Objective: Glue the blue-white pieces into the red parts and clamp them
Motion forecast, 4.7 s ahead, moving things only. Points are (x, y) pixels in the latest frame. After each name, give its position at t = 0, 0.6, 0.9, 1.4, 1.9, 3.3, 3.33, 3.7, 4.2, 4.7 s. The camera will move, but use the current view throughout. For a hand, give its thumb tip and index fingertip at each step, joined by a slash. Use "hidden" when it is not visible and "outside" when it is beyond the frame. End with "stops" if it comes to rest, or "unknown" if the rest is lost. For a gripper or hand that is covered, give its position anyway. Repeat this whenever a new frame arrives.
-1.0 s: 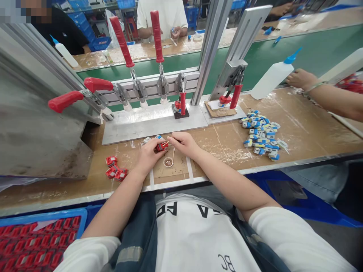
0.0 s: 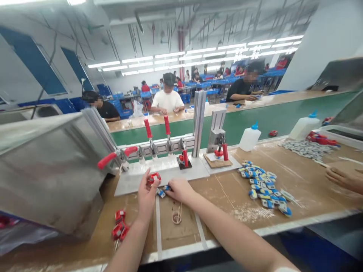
red plastic part: (154, 179) (168, 175) (169, 174) (171, 172) (170, 177) (184, 159) (185, 159) (185, 160) (183, 157) (184, 157)
blue-white piece: (167, 188) (178, 173) (175, 174) (175, 174) (174, 179) hidden hidden hidden hidden hidden
small red-handled toggle clamp: (185, 159) (185, 159) (185, 159) (185, 159) (185, 159) (187, 151) stops
left hand: (157, 178)/(151, 170) (164, 174)/(166, 167) (165, 173)/(167, 166) (170, 175)/(169, 167) (176, 183)/(173, 172) (183, 164)/(188, 155) (183, 164)/(188, 155) (186, 166)/(188, 157) (189, 160)/(184, 155) (188, 160)/(184, 154)
right hand: (166, 192)/(170, 190) (177, 173)/(176, 173) (175, 177)/(174, 175) (171, 179)/(174, 180) (173, 179)/(179, 185) (189, 149)/(186, 148) stops

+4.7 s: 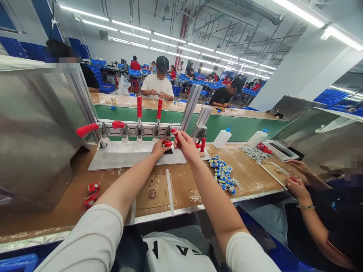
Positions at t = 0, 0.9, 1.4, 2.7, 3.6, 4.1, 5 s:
red plastic part: hidden hidden hidden (113, 197) (145, 180) (144, 179) (128, 177)
thin glue stick: (152, 192) (152, 192) (152, 192) (153, 189) (150, 175) (152, 175) (154, 190)
small red-handled toggle clamp: (176, 137) (173, 140) (171, 142) stops
left hand: (170, 148)/(167, 142) (168, 148)/(166, 142) (168, 149)/(166, 143) (117, 200)/(111, 200) (148, 184)/(146, 178) (148, 182)/(146, 177) (134, 180)/(127, 172)
right hand: (178, 134)/(173, 135) (174, 147)/(171, 147) (169, 157)/(166, 154) (156, 189)/(163, 187) (153, 171)/(160, 176) (155, 171)/(163, 175) (141, 176)/(146, 173)

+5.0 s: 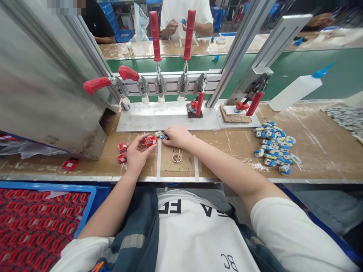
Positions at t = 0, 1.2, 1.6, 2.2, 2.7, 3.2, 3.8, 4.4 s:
red plastic part: (150, 141) (192, 148) (207, 154) (232, 129) (234, 107) (241, 103) (243, 101) (240, 103)
blue-white piece: (163, 137) (198, 142) (213, 147) hidden hidden hidden hidden hidden
large red-handled toggle clamp: (254, 104) (254, 104) (254, 104) (254, 104) (293, 85) (301, 69) (278, 94) (269, 99)
left hand: (156, 145)/(149, 135) (183, 151)/(198, 149) (194, 154)/(217, 155) (239, 140)/(237, 128) (234, 116)/(236, 108) (245, 109)/(240, 100) (248, 107)/(242, 103) (241, 111)/(239, 101)
right hand: (163, 140)/(169, 138) (197, 142)/(198, 154) (211, 147)/(209, 157) (246, 127)/(238, 136) (308, 97)/(300, 97) (330, 57)/(302, 60) (290, 95)/(272, 91) (287, 99)/(280, 90)

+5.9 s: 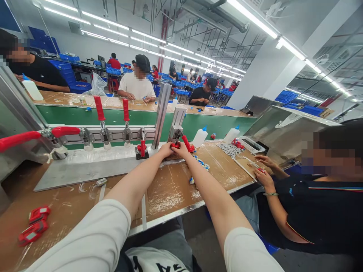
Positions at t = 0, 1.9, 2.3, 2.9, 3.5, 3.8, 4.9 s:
red plastic part: hidden hidden (31, 236) (76, 209) (118, 186) (119, 186) (117, 184)
thin glue stick: (122, 207) (122, 207) (122, 207) (122, 203) (127, 189) (127, 181) (128, 195)
red part with blue-white insert: hidden (193, 151) (188, 149) (176, 146) (176, 146) (176, 146) hidden
left hand: (175, 153)/(175, 147) (122, 217)/(121, 208) (8, 257)/outside (85, 214)/(76, 208) (125, 193)/(120, 184) (127, 193)/(122, 184) (125, 189)/(121, 181)
right hand: (172, 148)/(174, 146) (190, 141)/(191, 147) (204, 148)/(199, 141) (124, 200)/(132, 205) (132, 182)/(140, 188) (131, 176)/(136, 183) (129, 188)/(138, 192)

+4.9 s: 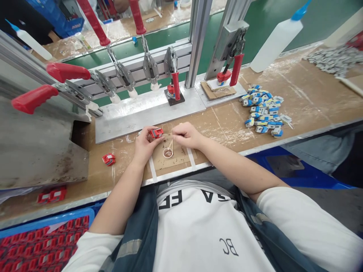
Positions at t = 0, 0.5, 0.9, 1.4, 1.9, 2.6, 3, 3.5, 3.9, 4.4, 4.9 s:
red plastic part: (156, 134) (145, 127) (161, 119) (157, 126) (157, 131) (161, 115) (170, 108) (173, 93) (170, 91) (172, 87) (171, 88)
blue-white piece: hidden hidden (251, 121) (204, 112) (170, 124) (171, 115) (176, 110) hidden hidden hidden hidden
thin glue stick: (170, 144) (167, 153) stops
small red-handled toggle clamp: (176, 86) (176, 86) (176, 86) (176, 86) (176, 86) (176, 86) (176, 86) (178, 70) (179, 68) (180, 58) (179, 75)
left hand: (165, 138)/(158, 130) (153, 130)/(143, 123) (167, 124)/(161, 108) (160, 128)/(161, 120) (154, 131)/(167, 122) (163, 112)/(162, 106) (170, 99)/(168, 98) (181, 95)/(179, 95) (176, 92)/(171, 88) (178, 88)/(174, 88) (177, 88)/(174, 85)
right hand: (169, 137)/(181, 140) (238, 117)/(238, 120) (246, 125)/(249, 119) (211, 112)/(202, 113) (170, 130)/(170, 118) (174, 123)/(169, 109) (177, 102)/(176, 102) (179, 75)/(179, 74) (183, 72)/(178, 73) (180, 28)/(171, 51) (178, 65)/(175, 73)

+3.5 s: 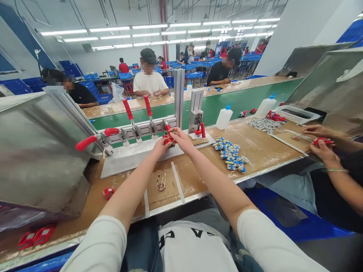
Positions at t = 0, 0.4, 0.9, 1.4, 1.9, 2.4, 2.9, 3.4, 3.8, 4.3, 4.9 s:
red plastic part: (198, 132) (198, 132) (198, 132) (198, 132) (198, 132) (198, 132) (198, 132) (198, 132) (199, 132) (200, 129) (202, 123)
red plastic part: (108, 193) (108, 193) (108, 193) (108, 193) (108, 193) (108, 193) (108, 194) (140, 162) (141, 167) (149, 169) (159, 166)
small red-handled toggle clamp: (169, 131) (169, 131) (170, 127) (169, 134) (168, 137) (169, 136) (167, 139) stops
large red-handled toggle clamp: (203, 130) (203, 130) (203, 130) (203, 130) (203, 130) (203, 130) (202, 131) (210, 99) (201, 100) stops
left hand: (173, 143)/(171, 143) (170, 140)/(166, 138) (171, 139)/(169, 138) (170, 138)/(169, 136) (170, 139)/(169, 136) (167, 148)/(164, 141) (113, 191)/(105, 198) (145, 165)/(141, 159) (145, 169)/(141, 162) (152, 172)/(150, 163) (162, 169)/(162, 162)
right hand: (169, 134)/(170, 132) (171, 133)/(169, 132) (168, 119)/(165, 123) (168, 130)/(167, 132) (170, 142)/(168, 143) (168, 146)/(167, 146) (199, 132)/(202, 134) (219, 100)/(211, 107) (197, 129)/(204, 128) unknown

